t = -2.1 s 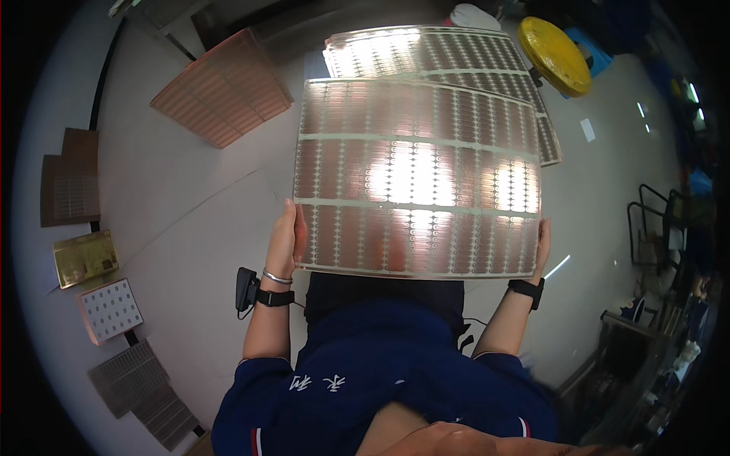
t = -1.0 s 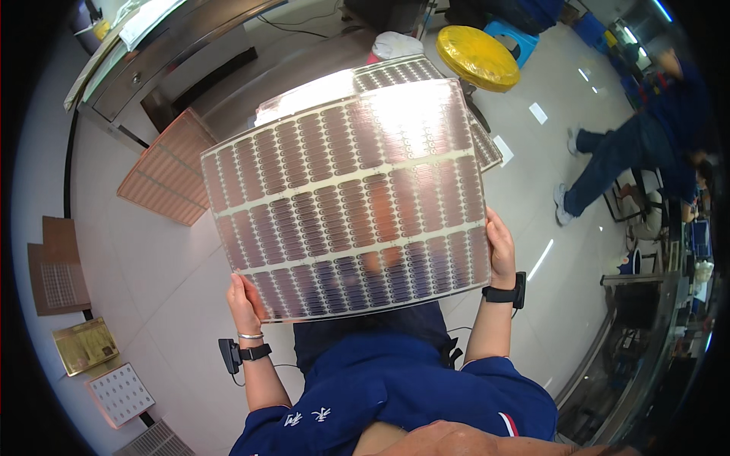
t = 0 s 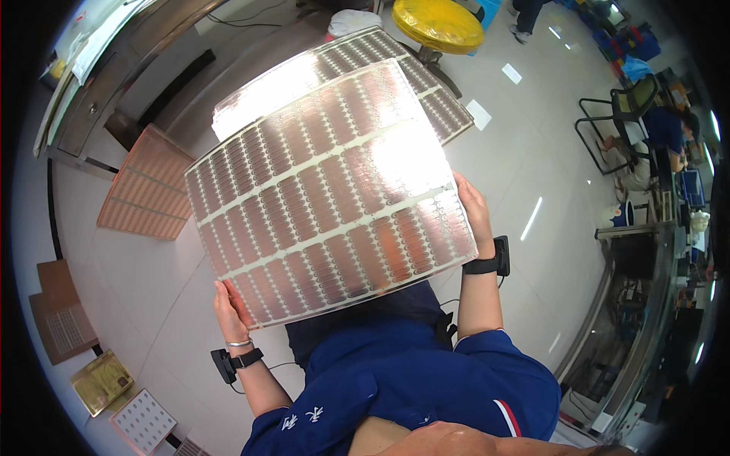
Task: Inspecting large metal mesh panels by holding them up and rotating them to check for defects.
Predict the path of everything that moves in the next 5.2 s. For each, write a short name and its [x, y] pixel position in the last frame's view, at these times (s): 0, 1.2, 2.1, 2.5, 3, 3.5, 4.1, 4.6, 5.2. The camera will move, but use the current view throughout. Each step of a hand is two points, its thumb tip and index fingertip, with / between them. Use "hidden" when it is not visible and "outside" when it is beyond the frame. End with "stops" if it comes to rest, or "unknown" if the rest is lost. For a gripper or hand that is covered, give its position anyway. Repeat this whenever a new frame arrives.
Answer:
copper patterned metal panel: [330, 195] [318, 197] [312, 191] [314, 183] [326, 171] [360, 241] [368, 231] [366, 227] [344, 226]
left hand: [214, 282]/[233, 286] [197, 291]/[223, 281] [198, 283]/[241, 260] [205, 281]/[242, 261] [215, 272]/[232, 271] [227, 269]/[223, 265] [253, 245]/[240, 229] [253, 268]/[261, 249] [231, 280]/[233, 261]
right hand: [464, 181]/[440, 170] [474, 177]/[453, 166] [468, 185]/[459, 174] [474, 178]/[465, 181] [492, 175]/[483, 176] [511, 172]/[513, 152] [488, 174]/[472, 156] [469, 181]/[455, 160] [491, 175]/[474, 151]

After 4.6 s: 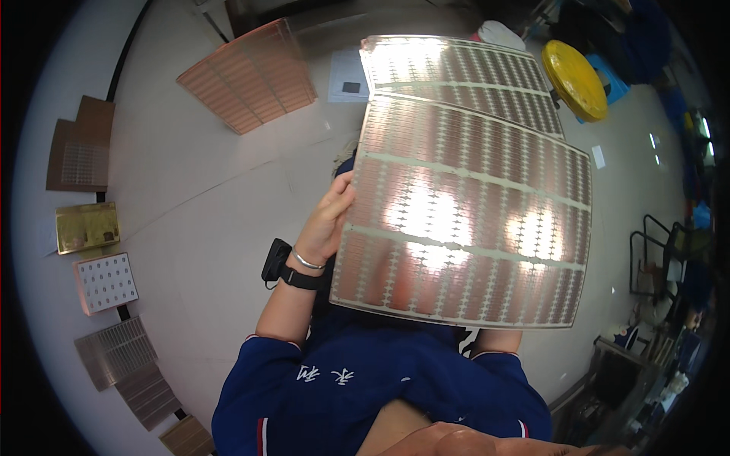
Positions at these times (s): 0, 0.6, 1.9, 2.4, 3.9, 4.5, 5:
copper patterned metal panel: [470, 209] [451, 198] [421, 191] [425, 185] [276, 145] [255, 77] [255, 77]
copper patterned metal panel: [468, 91] [468, 91] [468, 91] [468, 91] [468, 91] [480, 124] [474, 114]
left hand: [351, 186]/[366, 174] [311, 188]/[321, 172] [287, 193]/[290, 178] [298, 188]/[304, 172] [262, 161]/[265, 157] [354, 141]/[366, 136] [379, 133]/[384, 140]
right hand: [562, 219]/[563, 195] [580, 223]/[578, 197] [553, 205]/[546, 187] [553, 196]/[551, 181] [535, 188]/[529, 172] [565, 184]/[569, 172] [565, 182]/[569, 171]

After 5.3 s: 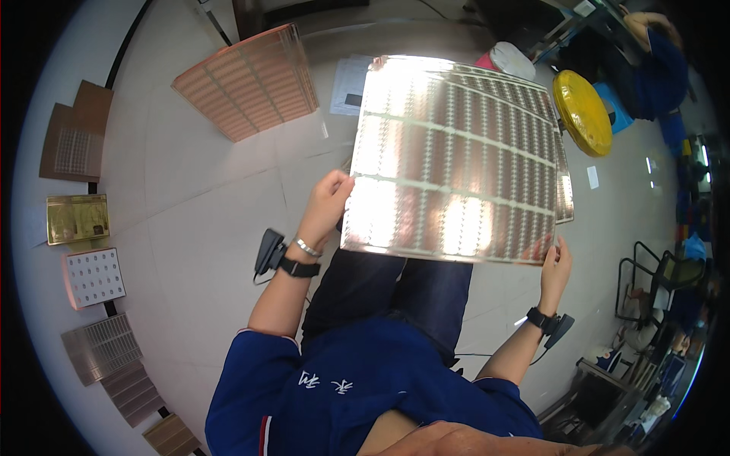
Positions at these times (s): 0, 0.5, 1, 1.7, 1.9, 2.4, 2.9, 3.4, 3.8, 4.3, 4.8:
copper patterned metal panel: [459, 163] [429, 197] [439, 196] [442, 197] [443, 195] [435, 193] [431, 192] [440, 186] [444, 194] [438, 194] [437, 197]
left hand: [352, 178]/[355, 188] [313, 202]/[318, 191] [314, 202]/[316, 193] [311, 203]/[314, 200] [309, 201]/[316, 204] [300, 196]/[323, 197] [295, 197]/[325, 211] [298, 207]/[324, 217] [300, 211]/[324, 218] [285, 206]/[303, 224] [291, 207]/[306, 220]
right hand: [555, 248]/[561, 237] [538, 256]/[528, 247] [557, 266]/[544, 253] [563, 273]/[545, 256] [564, 271]/[546, 254] [552, 264]/[537, 251] [542, 260]/[532, 248] [538, 264]/[534, 257] [550, 263]/[540, 268] stops

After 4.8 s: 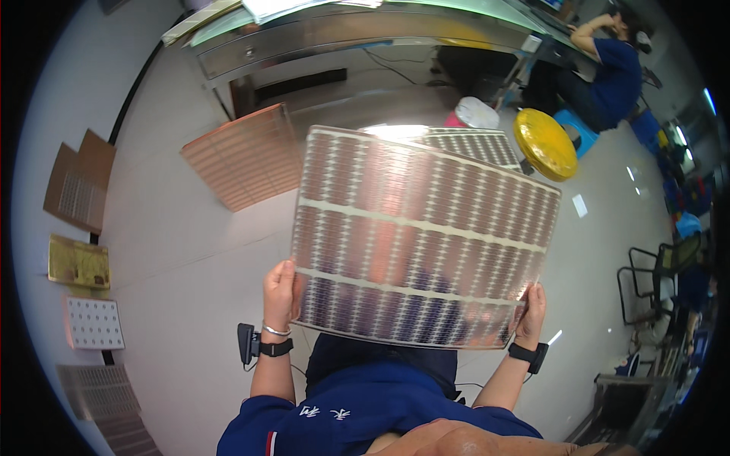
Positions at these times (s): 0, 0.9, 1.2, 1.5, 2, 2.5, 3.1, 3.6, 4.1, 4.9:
copper patterned metal panel: [419, 249] [415, 255] [411, 254] [416, 244] [422, 277] [418, 265] [414, 262] [424, 263] [433, 264] [438, 261]
left hand: [289, 262]/[303, 274] [274, 260]/[286, 266] [270, 261]/[281, 269] [262, 260]/[272, 264] [312, 241]/[309, 228] [328, 244]/[324, 226] [305, 283]/[323, 283] [308, 284]/[319, 301] [306, 283]/[313, 301] [300, 277]/[309, 291]
right hand: [534, 286]/[529, 296] [530, 296]/[524, 303] [527, 294]/[522, 300] [540, 288]/[539, 277] [553, 269]/[549, 252] [516, 291]/[511, 277] [527, 294]/[521, 279] [539, 291]/[538, 276] [551, 293]/[542, 278] [548, 293]/[530, 279]

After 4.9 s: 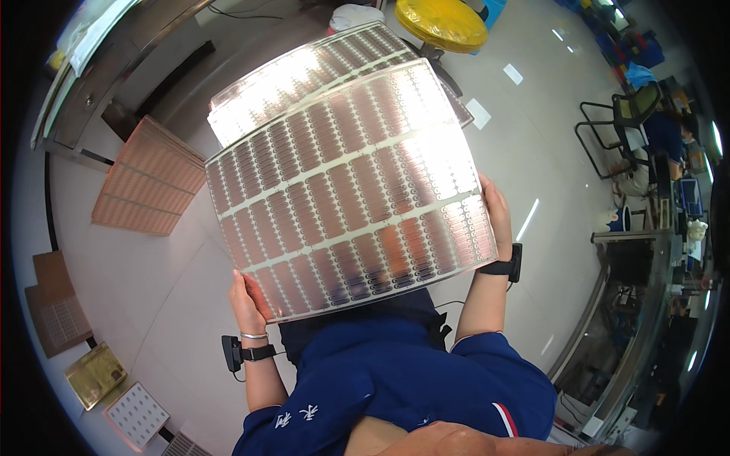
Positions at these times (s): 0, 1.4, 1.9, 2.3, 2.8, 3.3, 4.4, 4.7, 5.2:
copper patterned metal panel: [347, 192] [340, 185] [336, 192] [330, 198] [329, 197] [340, 240] [308, 212] [224, 232] [208, 265]
left hand: [232, 272]/[248, 280] [235, 275]/[253, 284] [224, 277]/[247, 288] [217, 277]/[239, 284] [215, 277]/[235, 280] [202, 265]/[191, 252] [219, 291]/[230, 278] [215, 320]/[221, 303] [217, 305]/[217, 297]
right hand: [493, 181]/[467, 170] [480, 186]/[474, 185] [481, 187]/[474, 180] [480, 192]/[470, 182] [481, 194]/[468, 186] [518, 157]/[504, 137] [410, 140]/[384, 131] [329, 151]/[311, 132] [362, 177]/[349, 160]

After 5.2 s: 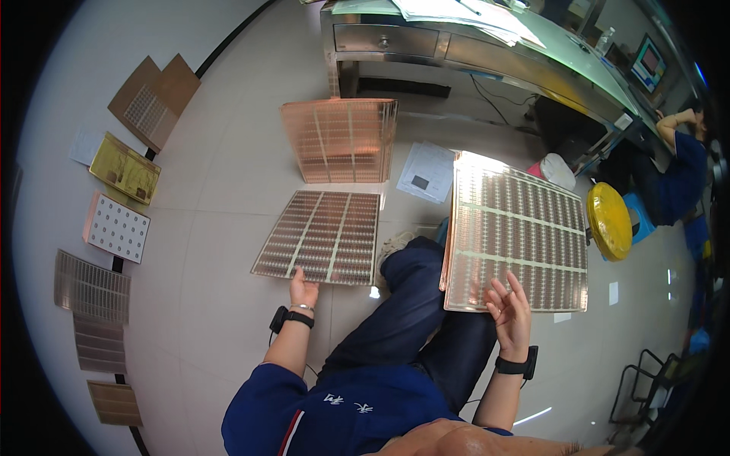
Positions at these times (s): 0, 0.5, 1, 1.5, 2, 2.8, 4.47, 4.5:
copper patterned metal panel: [323, 236] [341, 146] [350, 137] stops
copper patterned metal panel: [521, 237] [521, 237] [521, 236] [520, 243] [518, 238] [513, 262] [498, 289] [499, 289]
left hand: [298, 265]/[303, 261] [314, 174]/[318, 168] [405, 232]/[414, 229] [406, 248]/[414, 248] [414, 249]/[416, 249] [383, 250]/[387, 252] [361, 254]/[373, 265] [361, 255]/[373, 265]
right hand: [513, 292]/[509, 274] [535, 314]/[534, 299] [573, 310]/[580, 300] [579, 302]/[586, 294] [568, 325]/[574, 316] [567, 335]/[562, 330] [557, 340]/[548, 332] [557, 341]/[548, 332]

